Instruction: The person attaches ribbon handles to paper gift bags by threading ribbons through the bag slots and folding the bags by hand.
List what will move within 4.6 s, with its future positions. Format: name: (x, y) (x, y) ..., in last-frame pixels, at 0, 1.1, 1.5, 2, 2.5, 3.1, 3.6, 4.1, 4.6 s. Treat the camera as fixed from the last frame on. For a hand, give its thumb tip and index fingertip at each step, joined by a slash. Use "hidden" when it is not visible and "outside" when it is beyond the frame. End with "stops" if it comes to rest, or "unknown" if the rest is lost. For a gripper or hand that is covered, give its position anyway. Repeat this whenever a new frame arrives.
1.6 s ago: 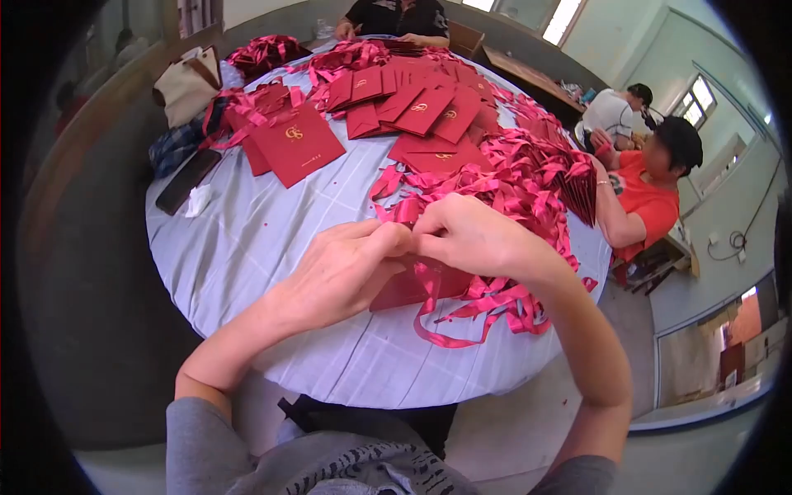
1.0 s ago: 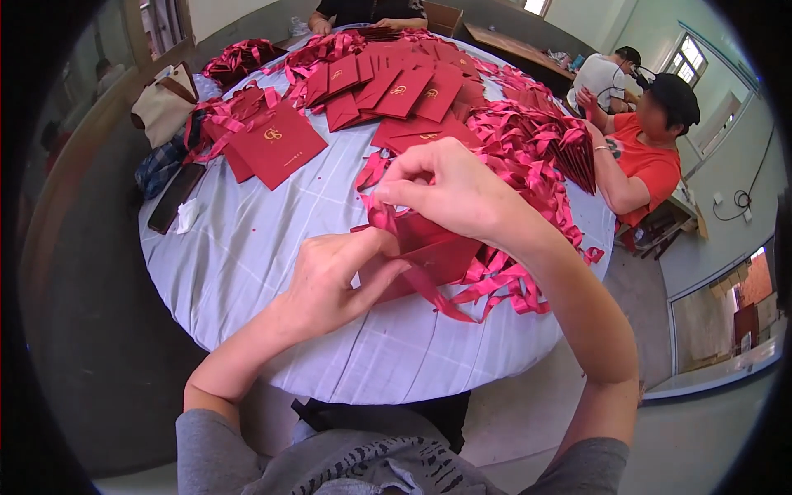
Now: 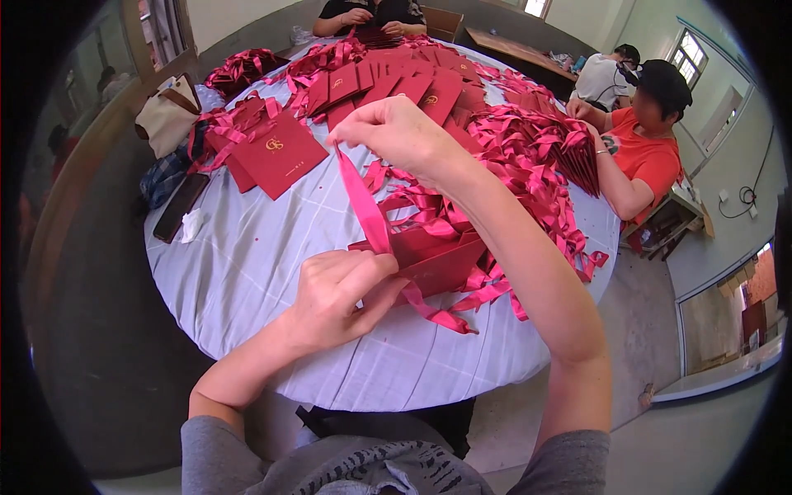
red paper gift bag with gold logo: (427, 262) (425, 259) (423, 261) (424, 261) (416, 273) (417, 269) (431, 286) (429, 281) (440, 286)
pink satin ribbon: (374, 225) (450, 303) (464, 280) (438, 285) (430, 313) (436, 312) (446, 313) (445, 291) (445, 271)
left hand: (395, 284)/(391, 268) (399, 249)/(389, 225) (424, 230)/(424, 212) (414, 221)/(418, 210) (415, 230)/(423, 215) (421, 242)/(432, 220) (432, 262)/(450, 238) (418, 264)/(435, 228) (424, 269)/(433, 245)
right hand: (334, 135)/(332, 144) (484, 344)/(483, 333) (521, 320)/(525, 304) (541, 300)/(532, 269) (448, 250)/(450, 252) (448, 247)/(456, 259) (450, 244)/(458, 255) (458, 235)/(460, 228) (441, 247)/(454, 252)

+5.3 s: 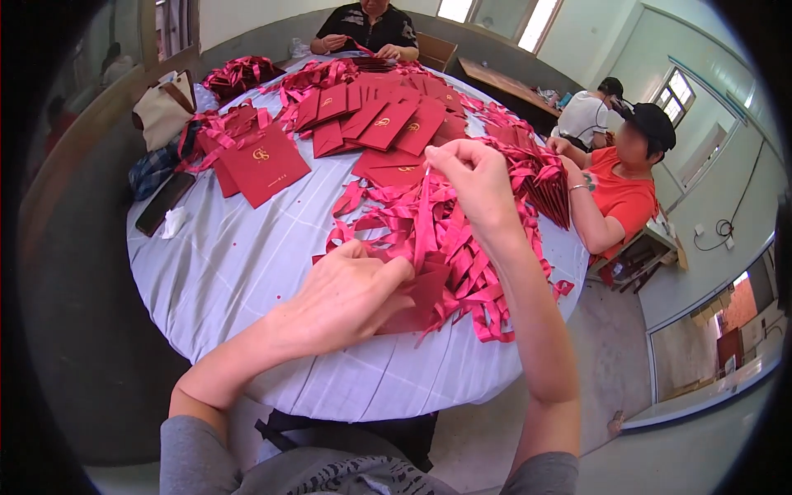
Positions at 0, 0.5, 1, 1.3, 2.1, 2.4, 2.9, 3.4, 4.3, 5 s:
red paper gift bag with gold logo: (415, 299) (414, 300) (430, 293) (384, 283) (414, 288) (415, 302) (357, 306) (337, 323) (344, 342) (354, 356)
pink satin ribbon: (424, 229) (425, 248) (422, 240) (404, 265) (428, 243) (426, 245) (381, 275) (351, 286) (332, 306) (335, 255)
left hand: (404, 302)/(399, 283) (396, 299)/(393, 290) (409, 302)/(399, 298) (400, 313)/(400, 306) (399, 307)/(397, 301) (396, 300)/(394, 293) (313, 246)/(314, 286) (320, 235)/(329, 231) (309, 268)/(317, 211) (341, 351)/(337, 289)
right hand: (428, 145)/(427, 165) (468, 202)/(460, 212) (425, 251)/(420, 242) (399, 249)/(401, 247) (425, 235)/(415, 230) (424, 233)/(417, 226) (407, 212)/(400, 225) (361, 238)/(368, 254) (351, 262)/(356, 258) (336, 254)/(349, 261)

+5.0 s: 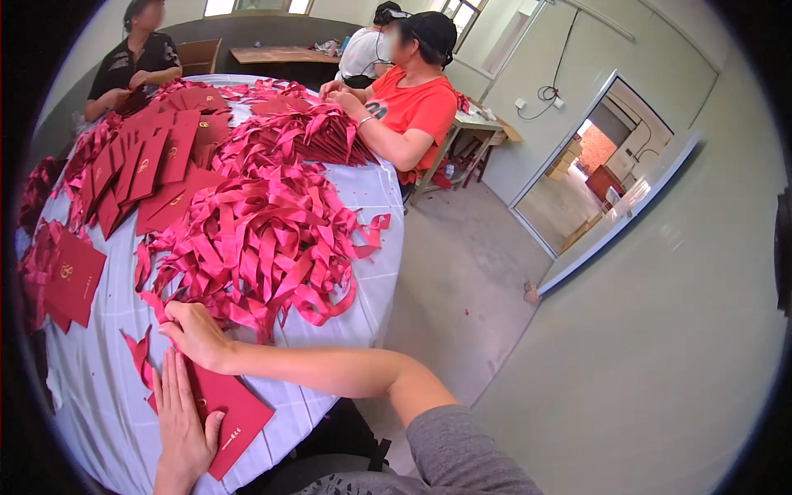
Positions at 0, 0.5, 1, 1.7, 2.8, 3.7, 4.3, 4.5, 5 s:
red paper gift bag with gold logo: (223, 415) (209, 414) (210, 417) (63, 281) (74, 283) stops
pink satin ribbon: (167, 324) (173, 359) (181, 366) (51, 240) (63, 278) stops
bunch of flat red paper bags: (148, 161) (148, 161) (148, 161) (148, 161) (148, 161) (153, 166) (177, 134) (188, 139) (209, 183)
left hand: (222, 411)/(179, 359) (164, 371)/(159, 362) (180, 382)/(170, 389) (47, 235)/(41, 244) (136, 228)/(115, 167) (124, 201)/(126, 164) (139, 158)/(141, 140) (157, 168)/(155, 165) (201, 200)/(175, 210)
right hand: (163, 326)/(176, 324) (156, 317)/(173, 318) (159, 324)/(172, 327) (175, 292)/(168, 309) (180, 336)/(173, 336) (179, 344)/(172, 341) (177, 339)/(170, 336) (170, 334)/(164, 332) (166, 336)/(161, 335)

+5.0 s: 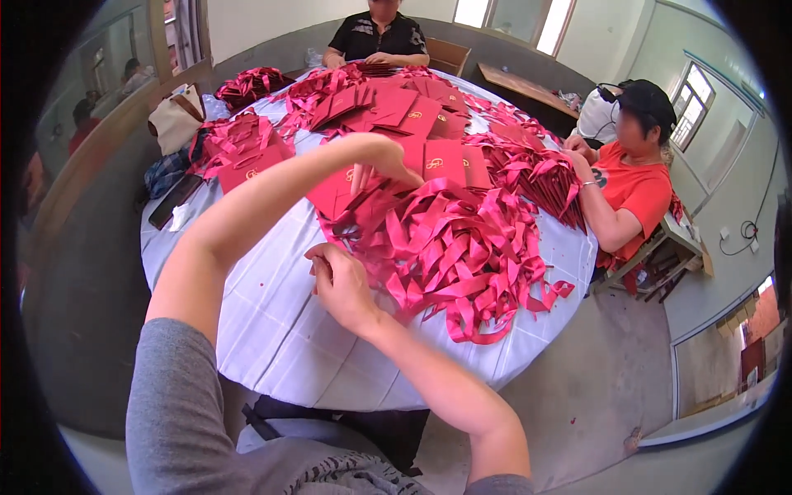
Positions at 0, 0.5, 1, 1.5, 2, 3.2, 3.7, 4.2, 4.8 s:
red paper gift bag with gold logo: (346, 192) (347, 184) (321, 170) (295, 257) (289, 267) (276, 265) (287, 237) (278, 225) (294, 242)
pink satin ribbon: hidden hidden hidden hidden hidden hidden (410, 228) (343, 160) (320, 241)
left hand: (413, 177)/(386, 172) (343, 175)/(333, 158) (291, 146)/(294, 135) (262, 251)/(248, 195) (262, 264)/(267, 244) (243, 269)/(250, 257) (256, 226)/(260, 216) (259, 206)/(264, 198) (272, 208)/(284, 209)
right hand: (315, 257)/(311, 254) (314, 259)/(310, 258) (322, 244)/(319, 237) (321, 245)/(314, 214) (314, 262)/(310, 242) (313, 272)/(311, 261) (406, 199)/(410, 194) (344, 84)/(348, 73) (305, 226)/(306, 220)

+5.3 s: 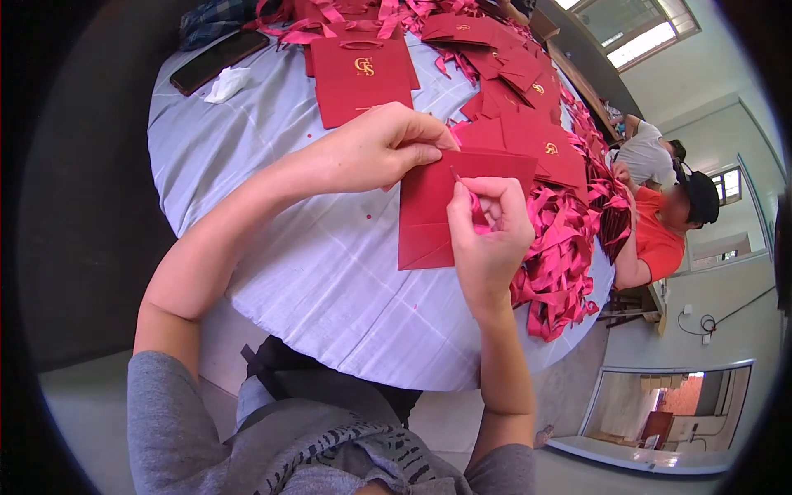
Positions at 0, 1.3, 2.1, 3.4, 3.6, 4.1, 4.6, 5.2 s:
red paper gift bag with gold logo: (452, 208) (500, 182) (426, 220) (490, 223) (492, 225) (495, 224) (483, 218) (496, 239)
pink satin ribbon: (480, 217) hidden hidden (482, 177) (480, 171) (472, 159) (468, 231) (463, 253)
left hand: (439, 158)/(450, 159) (426, 185)/(458, 167) (414, 178)/(438, 158) (454, 225)/(490, 207) (459, 227)/(488, 206) (458, 222)/(479, 205) (455, 212)/(470, 198) (466, 215)/(473, 205)
right hand: (459, 189)/(471, 187) (446, 204)/(464, 195) (449, 194)/(460, 191) (522, 99)/(510, 108) (521, 84)/(510, 91) (508, 67)/(499, 78) (554, 150)/(556, 154) (459, 289)/(474, 273)

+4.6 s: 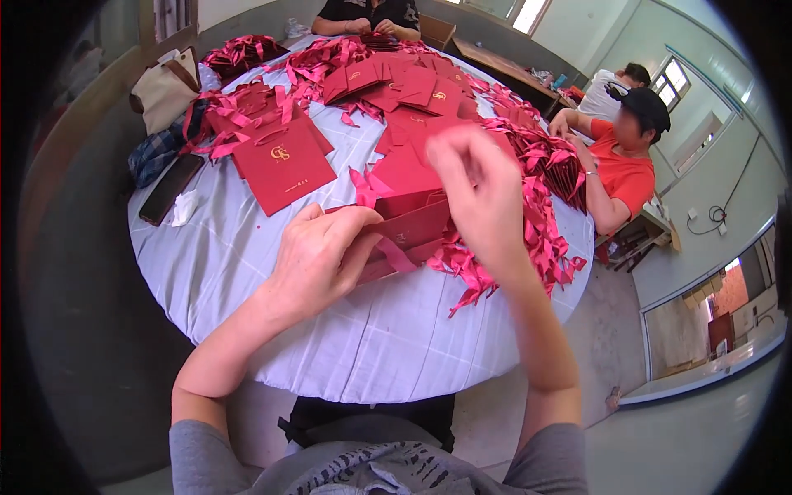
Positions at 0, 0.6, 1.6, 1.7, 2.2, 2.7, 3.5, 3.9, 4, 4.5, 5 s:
red paper gift bag with gold logo: (398, 235) (420, 247) (407, 227) (409, 226) (403, 229) (414, 259) (430, 267) (446, 255) (444, 253) (442, 274) (451, 279)
pink satin ribbon: (391, 251) (405, 270) (424, 278) (432, 275) (464, 255) (430, 317) (451, 320) (449, 317) (447, 316) (447, 297) (456, 283)
left hand: (376, 241)/(378, 225) (386, 239)/(386, 229) (380, 218)/(379, 209) (380, 215)/(396, 196) (393, 201)/(396, 189) (415, 226)/(418, 217) (431, 250)/(438, 234) (438, 265)/(459, 246) (435, 262)/(457, 241) (438, 276)/(452, 251) (435, 273)/(450, 254)
right hand: (423, 153)/(431, 155) (415, 301)/(422, 282) (478, 316)/(481, 311) (482, 315)/(485, 309) (550, 280)/(552, 268) (456, 245)/(436, 249) (450, 254)/(449, 279) (454, 253)/(452, 270) (452, 251)/(451, 264) (459, 273)/(469, 248) (456, 258)/(457, 255)

